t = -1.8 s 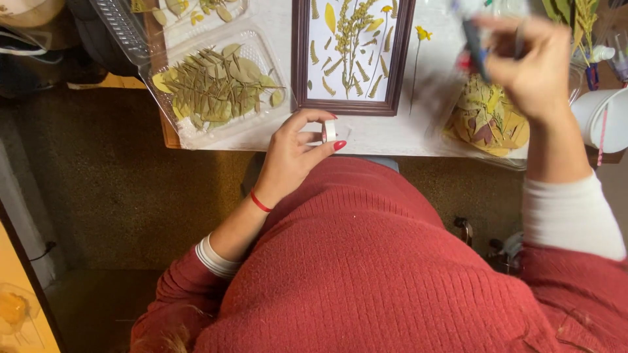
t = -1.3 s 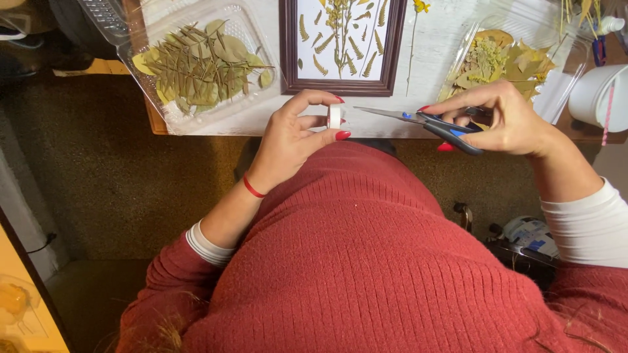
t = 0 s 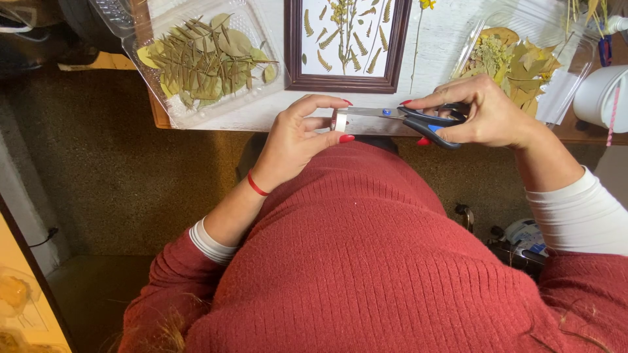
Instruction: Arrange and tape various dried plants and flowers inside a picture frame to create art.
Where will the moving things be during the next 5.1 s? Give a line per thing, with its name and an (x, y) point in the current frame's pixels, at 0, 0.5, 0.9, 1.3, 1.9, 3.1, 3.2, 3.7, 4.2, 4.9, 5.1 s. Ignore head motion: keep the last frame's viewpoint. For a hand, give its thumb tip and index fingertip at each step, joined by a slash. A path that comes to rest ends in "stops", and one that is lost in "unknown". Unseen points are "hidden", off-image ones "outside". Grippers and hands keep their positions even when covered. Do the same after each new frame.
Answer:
small roll of clear tape: (339, 121) (339, 122) (339, 122) (338, 120) (336, 117) (333, 115) (332, 114) (334, 113) (329, 104) (327, 8) hidden
black and blue scissors: (404, 115) (406, 115) (405, 114) (404, 113) (403, 112) (397, 110) (396, 109) (397, 107) (409, 98) outside outside
left hand: (341, 135)/(347, 105) (341, 137)/(347, 108) (342, 136)/(346, 108) (341, 135)/(344, 107) (340, 132)/(343, 102) (336, 126)/(338, 102) (336, 126)/(338, 101) (334, 125)/(337, 99) (333, 122)/(333, 91) (345, 23)/outside outside
right hand: (435, 131)/(413, 104) (436, 132)/(416, 105) (436, 132)/(416, 104) (436, 129)/(414, 103) (438, 128)/(414, 102) (441, 129)/(412, 99) (440, 129)/(413, 100) (436, 124)/(412, 98) (440, 121)/(416, 90) outside outside

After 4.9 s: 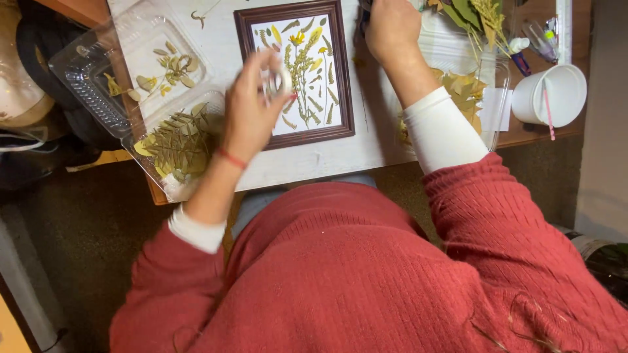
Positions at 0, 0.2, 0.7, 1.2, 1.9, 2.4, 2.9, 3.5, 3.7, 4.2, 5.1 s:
black and blue scissors: (365, 12) (371, 12) (372, 22) (357, 45) stops
metal tweezers: hidden hidden hidden (384, 9) (343, 84) (338, 88) (336, 92) (333, 93) (333, 96) (331, 97) (324, 100)
small piece of clear tape: hidden hidden hidden hidden (287, 96) (274, 90) (273, 92) (270, 93) (270, 96) (269, 98) (265, 97)
left hand: (293, 91)/(281, 51) (298, 19)/(286, 3) unknown
right hand: (380, 21)/(381, 11) (385, 19)/(384, 9) (372, 40)/(385, 12) (358, 20)/(364, 16) (297, 93)/(314, 59) (286, 93)/(307, 55) (287, 96)/(302, 64) (287, 99)/(296, 68) (283, 99)/(294, 68) (284, 102)/(293, 70) (276, 102)/(282, 70)

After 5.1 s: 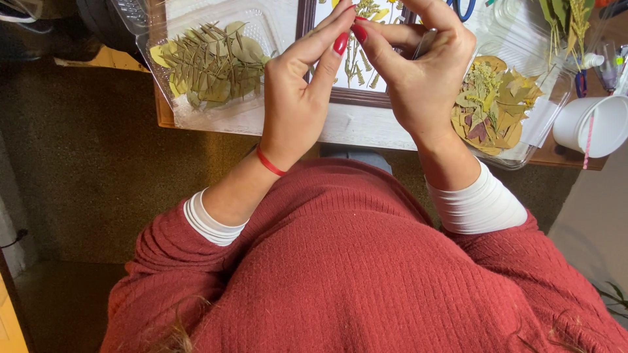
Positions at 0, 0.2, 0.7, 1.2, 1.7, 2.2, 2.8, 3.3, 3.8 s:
metal tweezers: (424, 43) (426, 43) (399, 73) (398, 72) (406, 58) (411, 37) (413, 31) stops
small piece of clear tape: (354, 21) (350, 29) (339, 50) (340, 53) (341, 49) (342, 40) hidden hidden hidden
left hand: (340, 46)/(349, 18) (335, 44)/(347, 18) (321, 69)/(344, 43) (314, 77)/(343, 49) (313, 75)/(343, 51) (313, 73)/(343, 37) (319, 74)/(341, 19) (322, 78)/(338, 18) (315, 73)/(335, 17)
right hand: (364, 31)/outside (365, 31)/outside (351, 45)/(391, 40) (354, 55)/(371, 3) (354, 52)/(369, 15) (350, 44)/(377, 2) (350, 32)/(365, 8) (346, 28)/(353, 9) (352, 29)/(352, 9)

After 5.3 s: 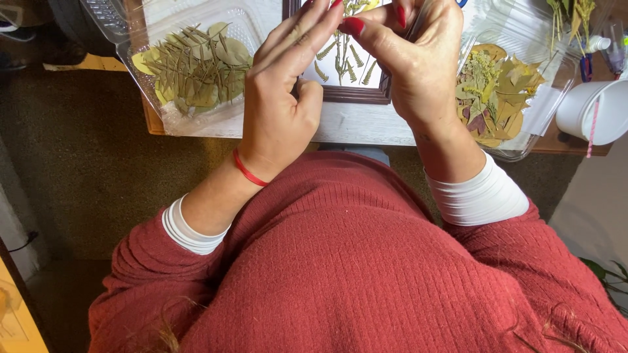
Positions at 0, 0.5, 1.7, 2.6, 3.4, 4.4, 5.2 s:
metal tweezers: (416, 20) (415, 21) (414, 22) hidden outside outside outside
small dried fern leaf: hidden hidden hidden (312, 28) (312, 28) (331, 26) (398, 38)
left hand: (298, 72)/(334, 16) (297, 74)/(334, 15) (300, 80)/(334, 23) (287, 91)/(296, 33) (318, 84)/(293, 32) (358, 104)/(338, 50) (360, 108)/(342, 55)
right hand: (358, 22)/(369, 19) (354, 22)/(367, 17) (355, 26)/(360, 8) outside outside outside outside

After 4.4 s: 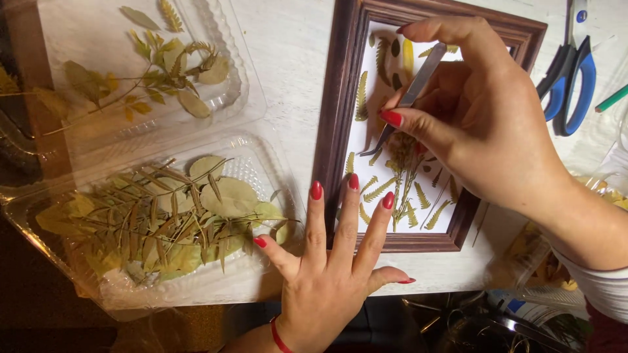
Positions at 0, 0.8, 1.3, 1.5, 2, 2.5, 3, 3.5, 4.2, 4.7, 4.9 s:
metal tweezers: (409, 98) (478, 99) (612, 135) (596, 130) (553, 189) (447, 207) (449, 213) (458, 216) (450, 211) (455, 213) (452, 216)
small dried fern leaf: (376, 155) (472, 165) (524, 171) (512, 162) stops
left hand: (412, 274)/(387, 199) (428, 322)/(402, 234) (411, 300)/(417, 269) (411, 298)/(415, 265) (389, 276)/(397, 228) (370, 276)/(385, 228) (348, 268)/(373, 226) (343, 264)/(375, 229) (334, 261)/(371, 230) (329, 261)/(371, 229) (328, 261)/(372, 230)
right hand: (398, 113)/(415, 33) (460, 111)/(495, 43) (597, 138)/outside (586, 137)/(625, 109) (579, 179)/(571, 182) (441, 214)/(434, 201) (438, 221)/(438, 213) (443, 226)/(446, 218) (433, 219)/(439, 216) stops

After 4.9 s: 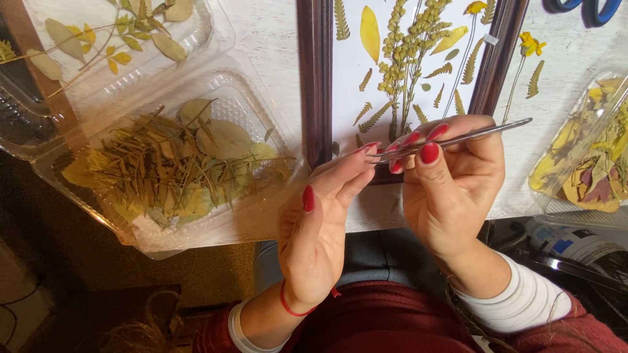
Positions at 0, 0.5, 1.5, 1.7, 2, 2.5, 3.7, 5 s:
metal tweezers: (449, 141) (436, 141) (454, 133) (448, 130) (424, 132) (433, 130) (431, 126) (406, 117)
small piece of clear tape: (373, 157) hidden hidden hidden hidden (372, 161) (371, 159) (360, 154)
left hand: (307, 195)/(357, 163) (308, 197)/(360, 164) (308, 192)/(353, 157) (298, 194)/(352, 154) (289, 199)/(359, 155) (306, 210)/(362, 160) (319, 225)/(363, 158) (305, 246)/(352, 153)
right hand: (430, 149)/(440, 146) (429, 149)/(429, 145) (436, 139)/(440, 141) (434, 136)/(436, 141) (419, 137)/(413, 135) (420, 138)/(421, 141) (414, 132)/(419, 132) (401, 127)/(392, 122)

